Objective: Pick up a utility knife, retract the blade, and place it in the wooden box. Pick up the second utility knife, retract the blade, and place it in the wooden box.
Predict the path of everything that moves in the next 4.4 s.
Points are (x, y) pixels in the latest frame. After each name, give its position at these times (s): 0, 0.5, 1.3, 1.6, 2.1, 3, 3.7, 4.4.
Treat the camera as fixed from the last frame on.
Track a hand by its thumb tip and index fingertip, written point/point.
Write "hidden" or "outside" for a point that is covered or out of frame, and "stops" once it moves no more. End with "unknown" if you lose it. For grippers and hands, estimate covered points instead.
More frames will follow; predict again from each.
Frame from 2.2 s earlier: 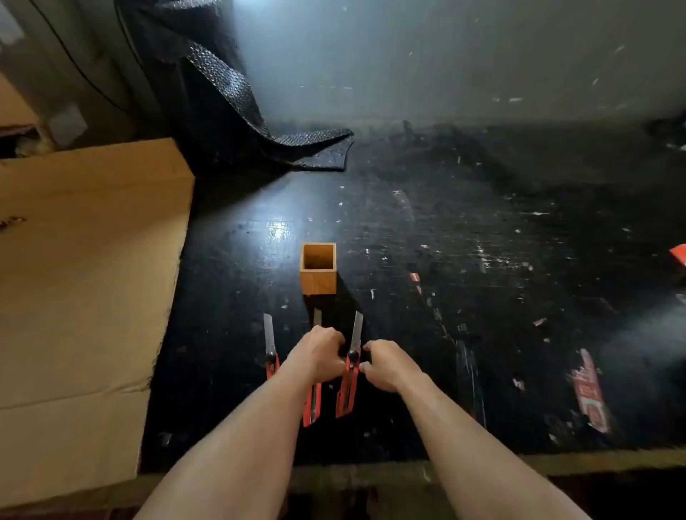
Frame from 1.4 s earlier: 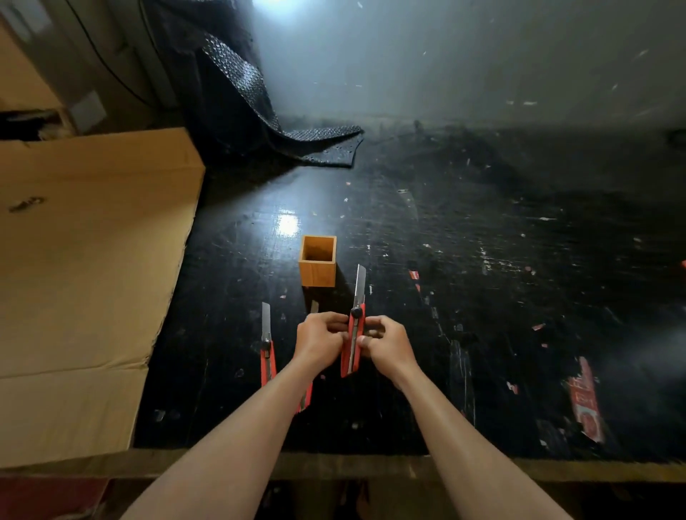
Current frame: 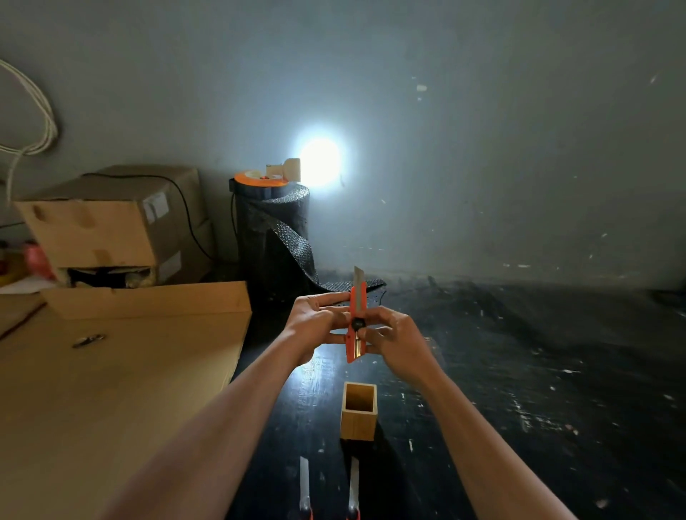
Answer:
red utility knife: (357, 319) (356, 309) (363, 302) (363, 299) (366, 317) (362, 382) (365, 390) (365, 390)
red utility knife: (354, 513) (354, 513) (354, 513) (354, 513) (354, 513) (354, 513) (354, 513) outside
left hand: (351, 319)/(354, 298) (350, 307)/(352, 288) (354, 305)/(357, 282) (355, 301)/(356, 279) (361, 322)/(366, 297) (362, 409)/(354, 383) (352, 410)/(337, 383) outside
right hand: (362, 328)/(355, 315) (357, 331)/(354, 315) (360, 323)/(363, 312) (363, 322)/(362, 308) (368, 309)/(373, 295) (367, 377)/(364, 375) (377, 385)/(382, 375) outside

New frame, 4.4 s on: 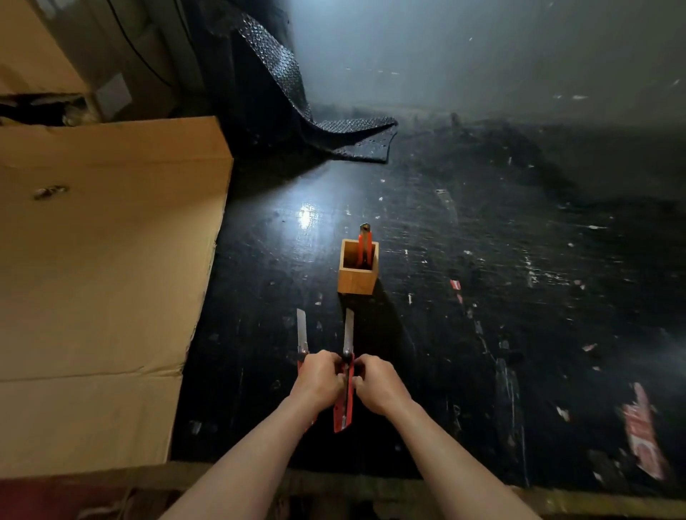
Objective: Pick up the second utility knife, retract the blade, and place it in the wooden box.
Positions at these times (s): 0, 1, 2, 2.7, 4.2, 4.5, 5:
red utility knife: (345, 388) (377, 231) (391, 140) (386, 119) (388, 110) (386, 126) (380, 171)
left hand: (344, 375)/(349, 370) (360, 229)/(370, 199) (371, 144)/(381, 104) (366, 135)/(374, 95) (372, 128)/(377, 83) (372, 139)/(378, 100) (364, 190)/(379, 154)
right hand: (352, 375)/(350, 364) (384, 224)/(382, 196) (391, 115)/(378, 97) (377, 171)/(375, 151) (381, 162)/(379, 140) (374, 169)/(383, 155) (381, 163)/(381, 146)

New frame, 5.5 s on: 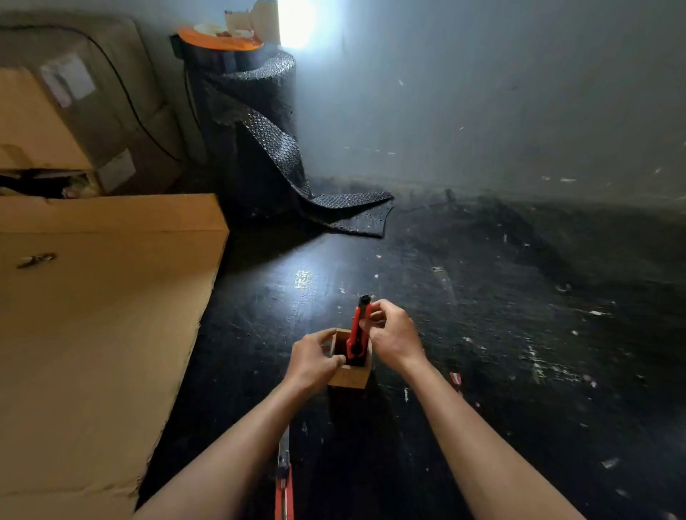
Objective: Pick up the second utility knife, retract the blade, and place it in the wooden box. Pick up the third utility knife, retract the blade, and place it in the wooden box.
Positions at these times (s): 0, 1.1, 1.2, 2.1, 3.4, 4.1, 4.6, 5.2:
red utility knife: (359, 328) (356, 346) stops
red utility knife: (283, 494) (283, 494) (283, 494) outside (379, 341) (380, 333) (368, 334) (382, 355)
left hand: (345, 360)/(341, 330) (315, 396)/(307, 368) (302, 415)/(296, 390) (280, 495)/(286, 471) (349, 300)/(376, 256) (353, 287)/(372, 243) (357, 278)/(370, 239) (368, 273)/(380, 239)
right hand: (363, 319)/(363, 317) (348, 388)/(351, 380) (334, 412)/(338, 403) (285, 503)/(286, 484) (386, 242)/(385, 227) (381, 247)/(377, 229) (372, 278)/(368, 256) (380, 285)/(375, 261)

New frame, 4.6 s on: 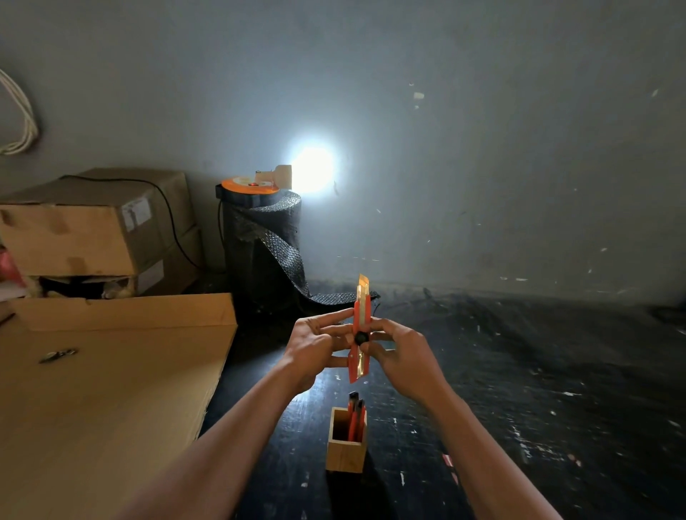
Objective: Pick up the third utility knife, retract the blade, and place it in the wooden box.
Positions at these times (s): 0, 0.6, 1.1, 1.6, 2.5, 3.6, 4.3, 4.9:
red utility knife: (360, 338) (366, 339) (360, 337) (358, 332) (363, 331) (366, 337) (367, 365) (345, 405)
left hand: (352, 342)/(360, 314) (360, 336)/(367, 312) (354, 334)/(360, 316) (353, 330)/(357, 310) (357, 329)/(362, 304) (358, 336)/(364, 309) (340, 371)/(343, 351) (343, 441)/(334, 407)
right hand: (363, 341)/(359, 326) (369, 345)/(364, 328) (365, 364)/(361, 342) (357, 359)/(352, 338) (357, 359)/(363, 346) (363, 369)/(363, 354) (373, 362)/(370, 345) (349, 400)/(350, 397)

